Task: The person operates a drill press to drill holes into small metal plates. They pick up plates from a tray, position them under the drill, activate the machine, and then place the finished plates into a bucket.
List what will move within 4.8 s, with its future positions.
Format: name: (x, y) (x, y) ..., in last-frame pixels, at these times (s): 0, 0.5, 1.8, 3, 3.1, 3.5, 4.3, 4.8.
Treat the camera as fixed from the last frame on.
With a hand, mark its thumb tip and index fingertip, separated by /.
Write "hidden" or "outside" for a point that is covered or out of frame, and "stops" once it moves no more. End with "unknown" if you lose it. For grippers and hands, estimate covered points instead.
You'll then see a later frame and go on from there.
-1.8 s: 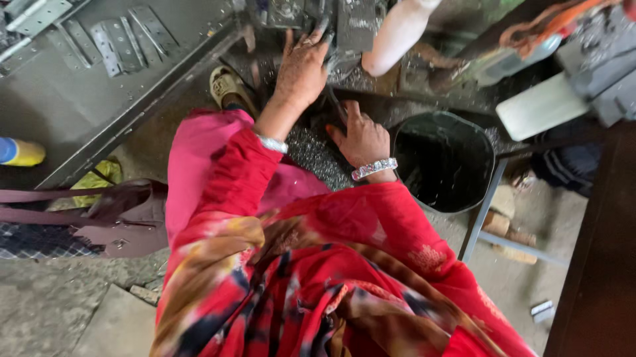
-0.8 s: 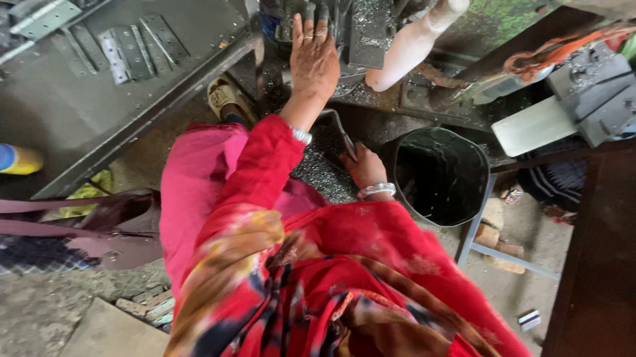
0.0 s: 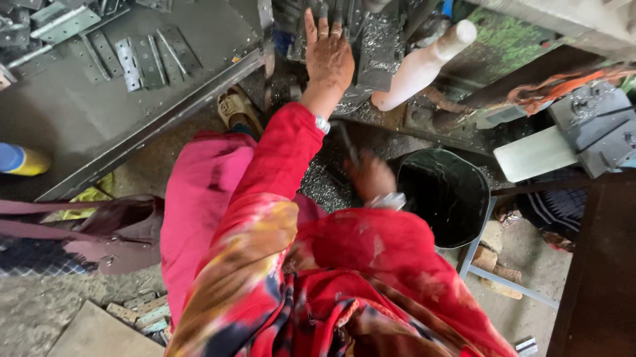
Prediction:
bent metal lever handle: (351, 152) (368, 131) (352, 159) (353, 147) (354, 141) (353, 148) (345, 157) (344, 130)
left hand: (345, 43)/(342, 26) (335, 121)/(330, 90) (346, 60)/(336, 41) (338, 70)/(339, 44) (340, 65)/(336, 51) (338, 63)/(333, 51) (340, 59)/(338, 41) (168, 50)/(117, 38)
right hand: (345, 159)/(363, 154) (365, 135)/(375, 124) (345, 168)/(360, 162) (349, 160)/(366, 159) (349, 157)/(365, 153) (346, 161)/(363, 153) (339, 173)/(351, 170) (358, 121)/(367, 124)

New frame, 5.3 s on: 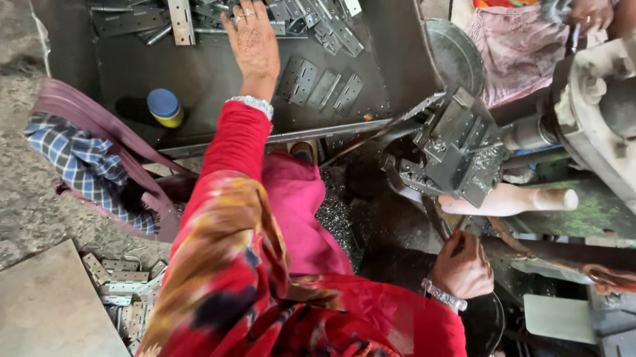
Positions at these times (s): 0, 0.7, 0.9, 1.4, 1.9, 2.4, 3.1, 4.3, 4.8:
bent metal lever handle: (440, 224) (449, 221) (453, 223) (451, 218) (460, 231) hidden hidden hidden hidden
steel hinge with holes: hidden hidden hidden (359, 69) (362, 70) (472, 226) (467, 233) (460, 238) (485, 245)
left hand: (264, 23)/outside (347, 25)/(351, 13) (342, 27)/(347, 18) (351, 68)/(348, 71) (358, 80)/(352, 61) (453, 235)/(461, 216) (462, 241)/(467, 218) (459, 235)/(462, 225) (476, 280)/(510, 237)
right hand: (464, 227)/(463, 235) (466, 230)/(468, 233) (468, 229)/(469, 234) (462, 227)/(469, 230) (457, 238)/(468, 242) (461, 248)/(506, 223) (469, 259)/(491, 231) (467, 256)/(482, 229) (478, 256)/(491, 230)

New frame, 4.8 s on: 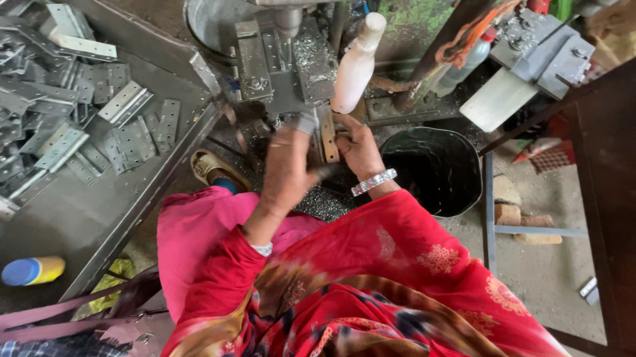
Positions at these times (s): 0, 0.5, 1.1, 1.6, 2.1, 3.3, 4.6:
bent metal lever handle: hidden (318, 134) (312, 139) (312, 139) (313, 142) (320, 154) (317, 159)
steel hinge with holes: (322, 135) (280, 82) (279, 83) (275, 81) (276, 71) (272, 69) hidden
left hand: (330, 166)/(308, 120) (280, 118)/(286, 99) (298, 102)/(288, 89) (284, 101)/(271, 90) (283, 92)/(269, 81) (278, 98)/(274, 95) (269, 80)/(267, 72)
right hand: (339, 142)/(328, 117) (319, 140)/(323, 131) (312, 158)/(318, 133) (312, 160)/(318, 132) (313, 163)/(319, 134) (318, 172)/(330, 164) (324, 183)/(336, 174)

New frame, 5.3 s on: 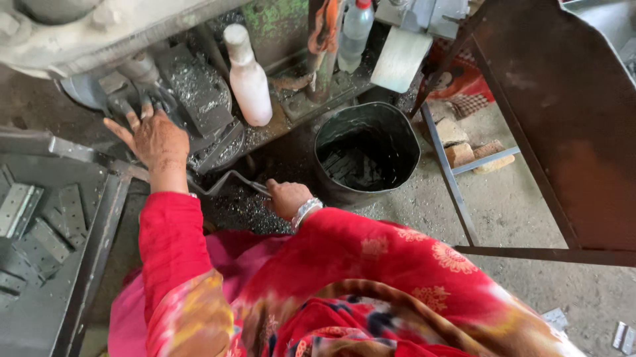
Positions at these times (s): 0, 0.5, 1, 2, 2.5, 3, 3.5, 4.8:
bent metal lever handle: (256, 185) (221, 167) (220, 166) (221, 167) (230, 164) (230, 165) (231, 164) (234, 172)
steel hinge with holes: hidden (186, 147) (181, 153) (192, 184) (203, 183) (210, 189) (204, 188) (186, 137)
left hand: (167, 126)/(158, 109) (204, 184)/(191, 169) (180, 162)/(165, 163) (179, 168)/(168, 161) (204, 188)/(199, 165) (209, 197)/(208, 178) (201, 195)/(192, 175) (203, 175)/(202, 146)
right hand: (262, 205)/(272, 189) (227, 170)/(234, 155) (233, 166)/(240, 153) (233, 172)/(241, 160) (234, 173)/(241, 161) (235, 175)/(243, 165) (236, 175)/(242, 164) (238, 185)/(244, 170)

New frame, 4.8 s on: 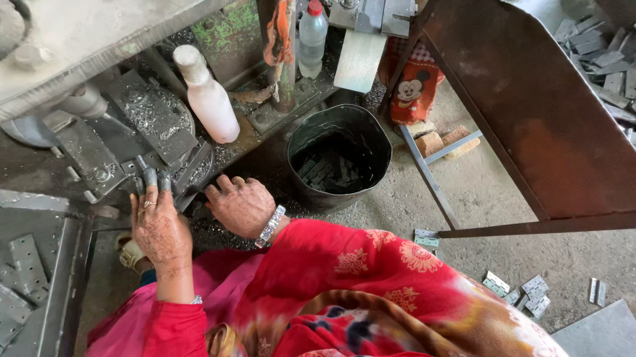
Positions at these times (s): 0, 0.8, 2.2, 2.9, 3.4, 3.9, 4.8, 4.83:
bent metal lever handle: (204, 197) (202, 192) (202, 199) (205, 197) (208, 203) (212, 201) (223, 188) (224, 187)
steel hinge with holes: (145, 169) (142, 167) (135, 170) (121, 153) (127, 161) (140, 163) (144, 157) (145, 156)
left hand: (170, 205)/(164, 175) (175, 202)/(166, 172) (153, 202)/(138, 192) (146, 177)/(128, 173) (144, 180)/(129, 174) (154, 179)/(141, 172) (160, 175)/(147, 170) (160, 175)/(147, 170)
right hand: (210, 210)/(215, 193) (213, 221)/(217, 203) (216, 231)/(216, 197) (222, 230)/(213, 188) (216, 218)/(214, 183) (222, 197)/(222, 171) (228, 195)/(243, 185) (228, 195)/(243, 185)

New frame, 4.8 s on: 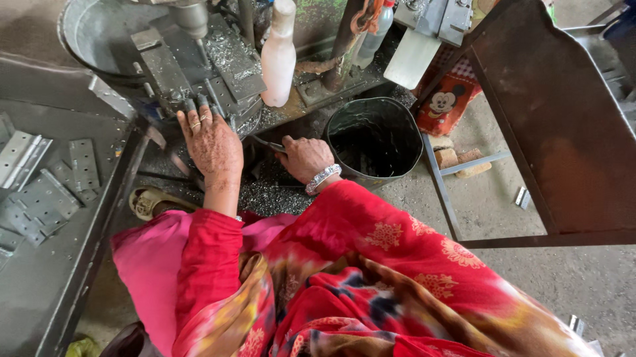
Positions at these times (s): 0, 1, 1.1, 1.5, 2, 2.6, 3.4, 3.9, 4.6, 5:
bent metal lever handle: (274, 147) (273, 151) (274, 150) (272, 152) (266, 156) (265, 160) (264, 158) (264, 158) (262, 162) (277, 168)
steel hinge with holes: (214, 99) (213, 101) (213, 100) (212, 99) (199, 94) (203, 97) (203, 96) (202, 98) (204, 100) (200, 92)
left hand: (223, 120)/(210, 113) (224, 124)/(208, 110) (224, 124)/(209, 113) (229, 122)/(208, 110) (212, 114)/(197, 108) (212, 122)/(198, 111) (212, 126)/(198, 116) (211, 127)/(200, 118) (215, 126)/(199, 114) (210, 118)/(196, 118)
right hand: (277, 155)/(291, 149) (278, 161)/(291, 154) (278, 161)/(291, 153) (276, 168)/(289, 153) (268, 175)/(279, 155) (272, 179)/(285, 162) (271, 180)/(283, 161) (272, 179)/(283, 160) (269, 180)/(279, 160) (435, 84)/(456, 75)

